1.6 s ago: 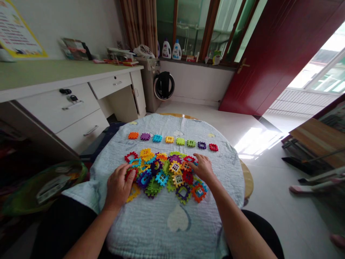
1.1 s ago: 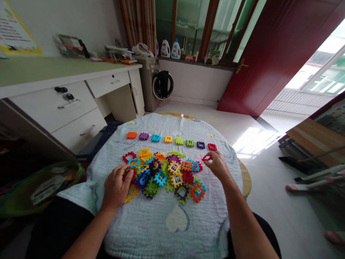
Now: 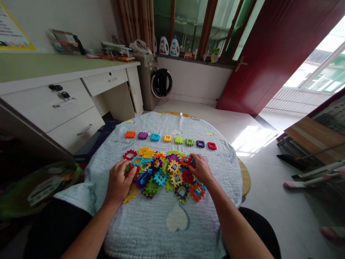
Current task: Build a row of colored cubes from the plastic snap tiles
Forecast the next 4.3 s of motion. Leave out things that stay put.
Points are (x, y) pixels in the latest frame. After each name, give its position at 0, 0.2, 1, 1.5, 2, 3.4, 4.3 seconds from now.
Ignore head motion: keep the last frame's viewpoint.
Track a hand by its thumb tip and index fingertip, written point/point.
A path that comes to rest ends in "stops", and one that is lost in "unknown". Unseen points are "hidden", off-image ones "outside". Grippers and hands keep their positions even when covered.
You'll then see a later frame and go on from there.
red window snap tile: (188, 176) (188, 176) (208, 163) (209, 166) (209, 165) (210, 145) (212, 145)
right hand: (190, 166)/(189, 157) (191, 170)/(190, 161) (204, 169)/(203, 158) (208, 171)/(208, 163) (207, 170)/(207, 163) (205, 151)/(205, 141) (196, 169)/(193, 167)

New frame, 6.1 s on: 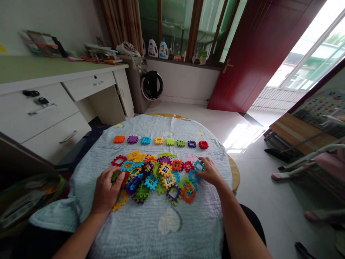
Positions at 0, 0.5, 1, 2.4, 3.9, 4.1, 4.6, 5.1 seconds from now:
light blue window snap tile: (199, 166) (194, 176) (196, 168) (199, 168) (188, 157) (162, 144) (144, 138) (144, 139)
right hand: (199, 173)/(197, 161) (197, 182)/(192, 170) (199, 168)/(195, 165) (199, 174)/(199, 165) (186, 162)/(187, 153) (162, 150)/(161, 141) (145, 143)/(146, 136) (144, 144)/(146, 137)

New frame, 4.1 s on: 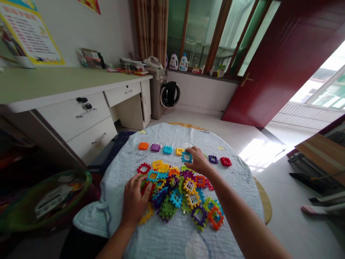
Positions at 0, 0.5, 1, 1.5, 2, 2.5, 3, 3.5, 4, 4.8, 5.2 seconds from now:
light blue window snap tile: (187, 157) (167, 147) stops
yellow window snap tile: (190, 186) (190, 186) (190, 186) (190, 186) (190, 186) (190, 186) (197, 186) (207, 184) hidden hidden hidden
right hand: (186, 164)/(185, 153) (167, 152)/(168, 145) (166, 153)/(167, 146) (181, 154)/(182, 143) (209, 191)/(205, 184) (194, 196)/(189, 186) (198, 194)/(196, 188) (211, 195)/(204, 178) (202, 210)/(192, 194) stops

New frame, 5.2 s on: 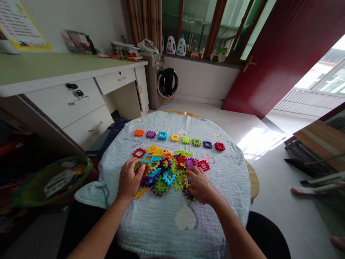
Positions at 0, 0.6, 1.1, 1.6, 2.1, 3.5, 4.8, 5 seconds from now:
yellow window snap tile: (189, 180) (188, 145) (174, 136) stops
right hand: (191, 188)/(184, 176) (185, 150)/(185, 142) (173, 141)/(174, 133) (173, 141)/(173, 135) (177, 142)/(177, 131) (196, 178)/(189, 176) (189, 176)/(186, 170) (193, 175)/(191, 170)

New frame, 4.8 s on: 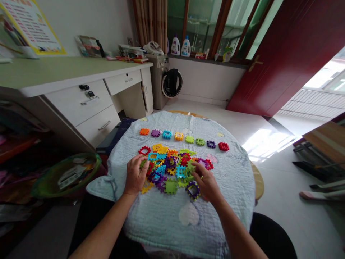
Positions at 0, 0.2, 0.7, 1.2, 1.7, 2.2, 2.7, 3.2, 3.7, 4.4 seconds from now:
green snap tile: (191, 166) (192, 167) (192, 166) (193, 166) (192, 166) (193, 166) (203, 149) (200, 140) stops
right hand: (193, 173)/(190, 168) (197, 174)/(195, 169) (194, 180)/(195, 169) (197, 171)/(194, 159) (191, 172)/(189, 160) (193, 173)/(189, 160) (202, 154)/(201, 145) (200, 144)/(199, 137) (201, 144)/(201, 136) (212, 170)/(210, 165)

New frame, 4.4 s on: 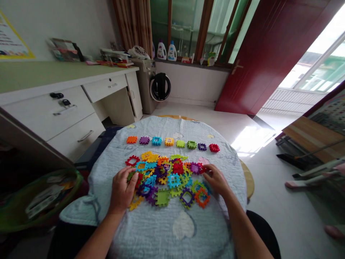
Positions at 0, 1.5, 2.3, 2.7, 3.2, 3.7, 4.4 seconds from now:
dark purple frame snap tile: (151, 197) (151, 197) (151, 197) (151, 209) (152, 203) (177, 185) (189, 177)
left hand: (136, 174)/(136, 171) (140, 180)/(139, 173) (151, 199)/(154, 187) (147, 207)/(149, 198) (150, 211)/(155, 197) (173, 191)/(175, 174) (137, 173)/(136, 167)
right hand: (204, 174)/(202, 168) (204, 174)/(199, 164) (203, 171)/(200, 167) (202, 172)/(199, 168) (198, 176)/(196, 172) (189, 189)/(185, 185) (184, 186)/(185, 174)

